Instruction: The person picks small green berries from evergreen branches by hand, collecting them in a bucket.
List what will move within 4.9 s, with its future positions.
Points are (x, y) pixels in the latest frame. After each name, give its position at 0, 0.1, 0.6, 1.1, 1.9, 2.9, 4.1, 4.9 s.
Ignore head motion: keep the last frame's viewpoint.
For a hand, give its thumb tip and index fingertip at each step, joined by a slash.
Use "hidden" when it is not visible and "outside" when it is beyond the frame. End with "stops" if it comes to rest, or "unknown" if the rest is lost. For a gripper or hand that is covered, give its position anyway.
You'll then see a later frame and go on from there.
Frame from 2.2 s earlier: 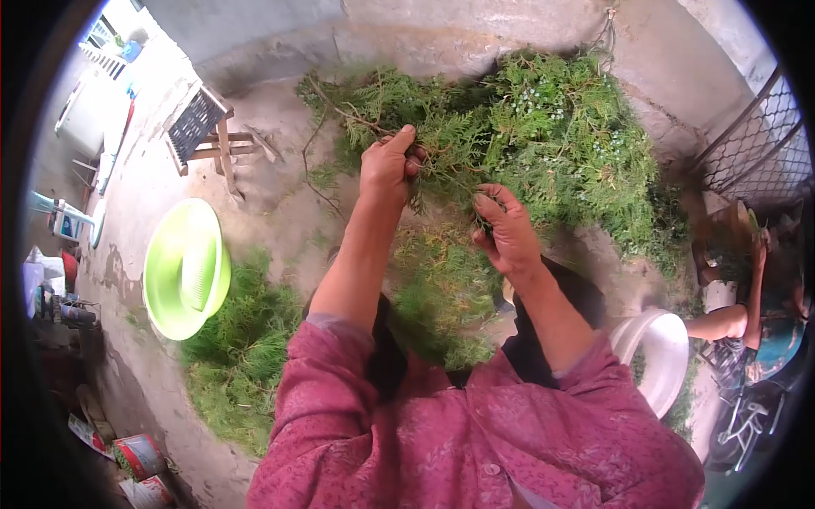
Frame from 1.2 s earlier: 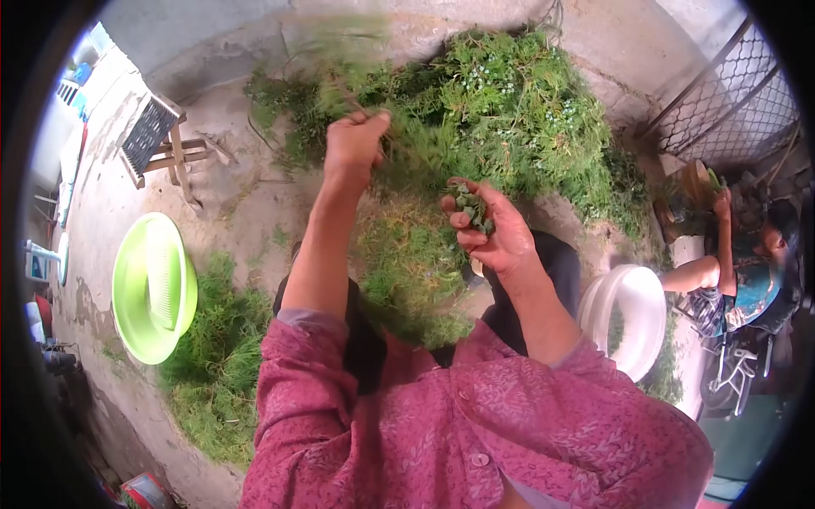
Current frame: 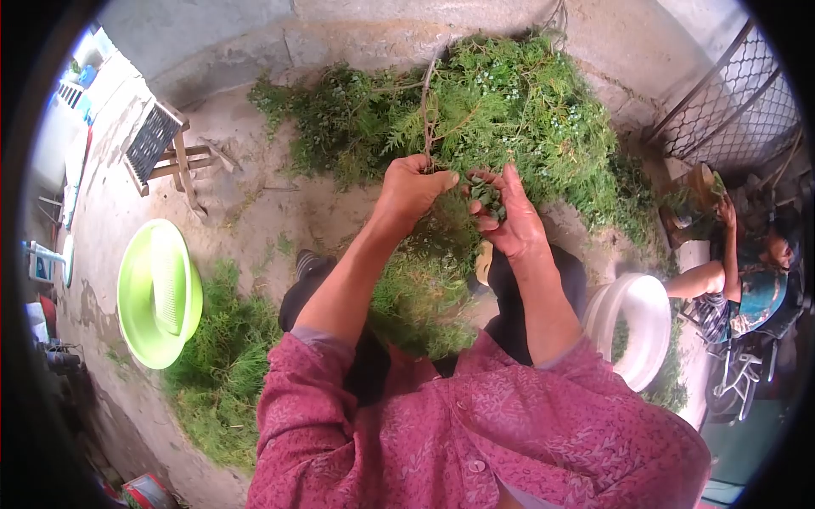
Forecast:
long evergreen branch: (430, 153) (431, 153) (452, 163) (444, 157) (448, 162) (438, 157) (370, 151) (354, 148)
left hand: (460, 173)/(454, 171) (464, 173)/(459, 168) (468, 201)/(464, 191) (464, 185)/(461, 185) (463, 199)/(458, 197) (460, 184)/(455, 183) (368, 128)/(379, 128) (341, 126)/(362, 123)
right hand: (511, 162)/(478, 174) (512, 161)/(473, 178) (502, 161)/(460, 186) (486, 173)/(466, 186) (481, 174)/(464, 184) (479, 184)/(472, 180) (441, 253)/(435, 240) (391, 239)/(389, 243)

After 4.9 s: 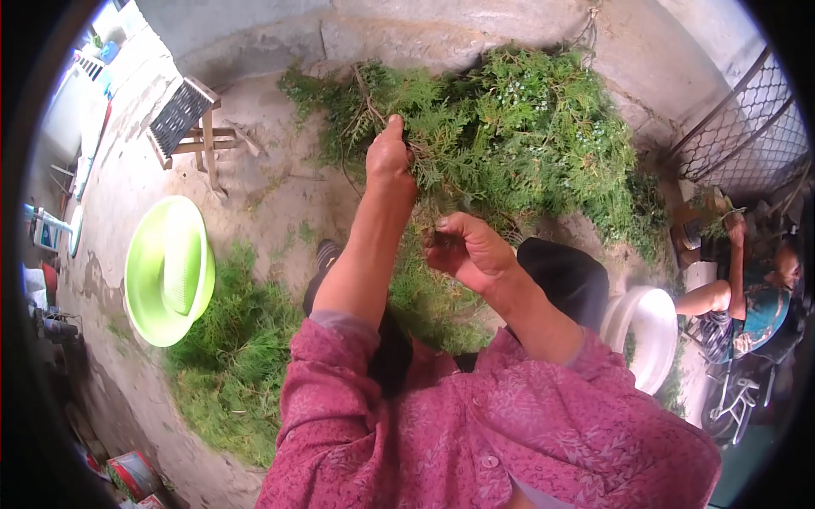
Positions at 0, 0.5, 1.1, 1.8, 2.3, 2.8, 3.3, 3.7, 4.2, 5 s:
long evergreen branch: (405, 137) (411, 140) (399, 128) (386, 126) (399, 131) (410, 135) (391, 128) (394, 133) (369, 131) (393, 134)
handful of green berries: hidden hidden hidden hidden hidden hidden hidden (439, 212) (446, 204) (458, 189)
left hand: (395, 115)/(415, 115) (402, 120)/(421, 123) (385, 125)/(404, 124) (368, 120)/(387, 116) (376, 120)/(392, 124) (388, 120)/(409, 125) (371, 111)/(387, 116) (373, 115)/(392, 115) (347, 110)/(364, 111) (370, 110)/(392, 115)
right hand: (440, 225)/(439, 229) (466, 235)/(462, 235) (463, 199)/(456, 193) (476, 207)/(473, 198) (452, 177)/(430, 181) (452, 169)/(423, 169) (468, 201)/(462, 199) (450, 189)/(425, 188) (476, 209)/(475, 208) (464, 167)/(456, 161)

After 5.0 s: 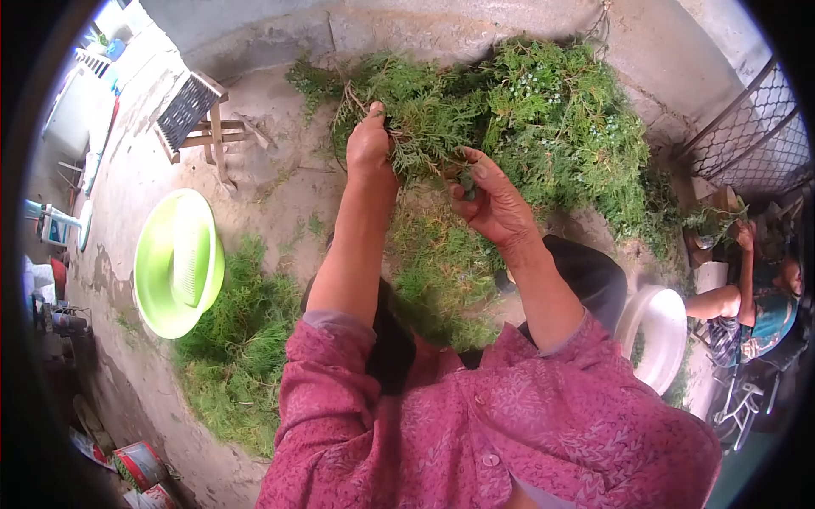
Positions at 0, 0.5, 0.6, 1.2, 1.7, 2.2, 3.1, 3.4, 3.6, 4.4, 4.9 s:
long evergreen branch: (401, 127) (398, 133) (401, 130) (403, 118) (471, 159) (567, 161) (180, 323) hidden hidden hidden hidden
handful of green berries: (467, 185) (482, 211) (483, 216) (511, 230) (573, 252) hidden hidden hidden hidden hidden hidden
left hand: (377, 103)/(400, 107) (373, 99)/(390, 107) (381, 99)/(399, 107) (392, 96)/(398, 113) (473, 187)/(454, 202) (519, 211)/(502, 214) (185, 381)/(175, 370) (235, 491)/(230, 495) (252, 475)/(243, 478) (471, 212)/(460, 200) (465, 202)/(456, 188)
right hand: (473, 163)/(465, 156) (476, 191)/(476, 186) (477, 199)/(477, 194) (533, 202)/(505, 204) (622, 231)/(573, 222) (677, 326)/(687, 324) (655, 307)/(658, 298) (659, 290)/(659, 283) (663, 257)/(659, 246) (525, 246)/(534, 248) (531, 237)/(536, 244)

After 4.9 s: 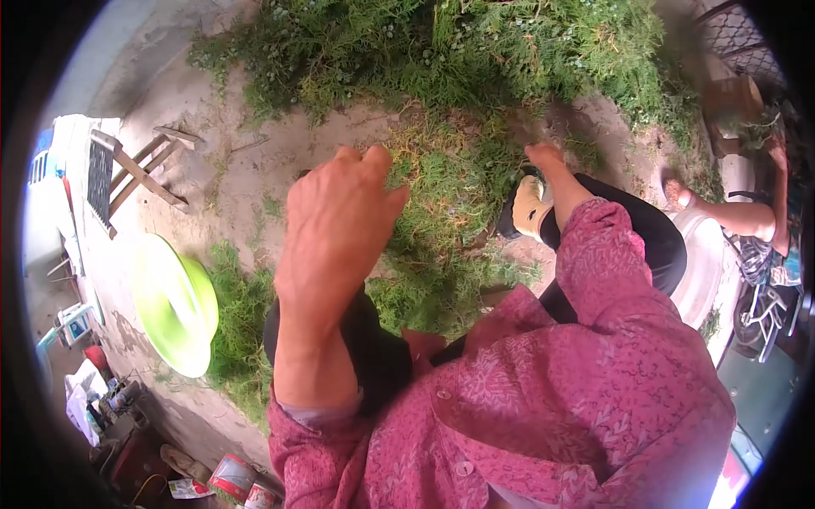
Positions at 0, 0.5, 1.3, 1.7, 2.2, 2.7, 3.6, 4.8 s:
short evergreen branch: hidden (474, 144) (555, 119) (539, 60) (550, 44) (561, 41) (508, 40) (423, 27)
left hand: (393, 193)/(371, 175) (446, 170)/(420, 136) (567, 131)/(547, 139) (528, 21)/(508, 29) (533, 20)/(529, 30) (555, 27)/(557, 38) (506, 23)/(509, 35) outside/(442, 7)
right hand: (527, 145)/(535, 150) (463, 82)/(471, 95) (607, 37)/(585, 42) (665, 55)/(650, 57) (670, 72)/(653, 61) (613, 62)/(602, 47) (669, 131)/(643, 143) (515, 266)/(531, 272)

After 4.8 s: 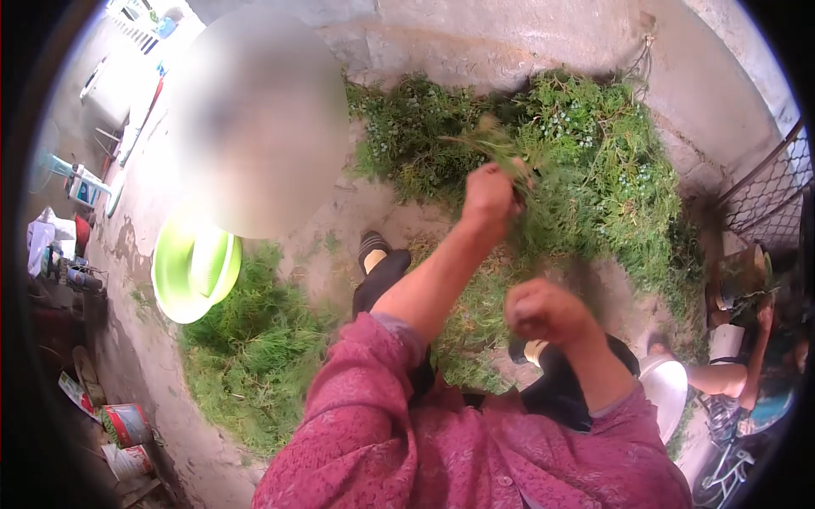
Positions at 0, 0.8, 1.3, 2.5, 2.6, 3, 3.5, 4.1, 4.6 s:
short evergreen branch: (516, 178) (504, 179) (279, 272) hidden hidden hidden hidden hidden hidden
small evergreen sprig: hidden hidden hidden (358, 86) (358, 86) (358, 86) (358, 86) (341, 102) (328, 116)
left hand: (526, 163)/(527, 172) (478, 164)/(480, 171) (284, 298)/(284, 304) (403, 116)/(381, 111) (404, 122)/(386, 115) (381, 106)/(363, 103) (376, 114)/(374, 110) (387, 107)/(379, 98) (326, 104)/(322, 106)
right hand: (518, 299)/(525, 307) (652, 412)/(658, 406) (651, 327)/(660, 313) (534, 145)/(545, 123) (534, 146)/(544, 124) (529, 140)/(542, 122) stops

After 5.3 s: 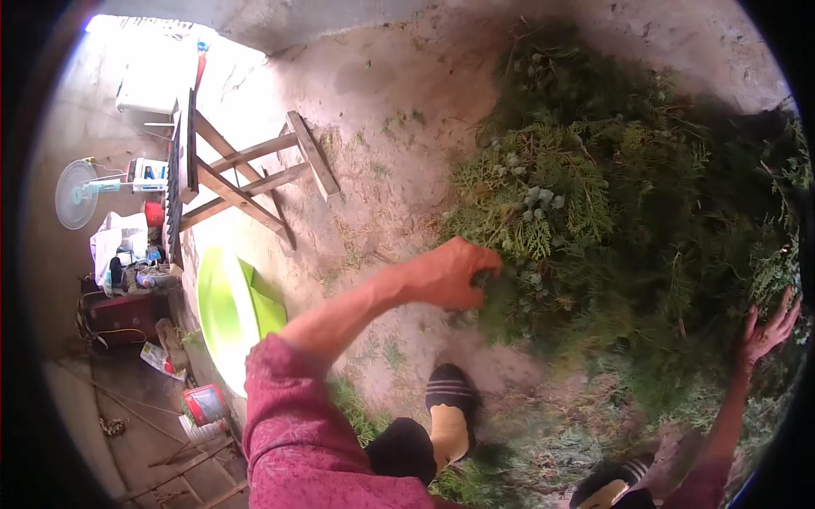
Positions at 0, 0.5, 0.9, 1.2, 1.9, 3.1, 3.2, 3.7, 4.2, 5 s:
bunch of evergreen branches with berries: (535, 197) (535, 197) (553, 229) (529, 212) (579, 273) outside stops
left hand: (476, 291)/(490, 280) (402, 134)/(400, 117) (520, 271)/(531, 228) (406, 230)/(378, 216) (581, 366)/(579, 336) unknown

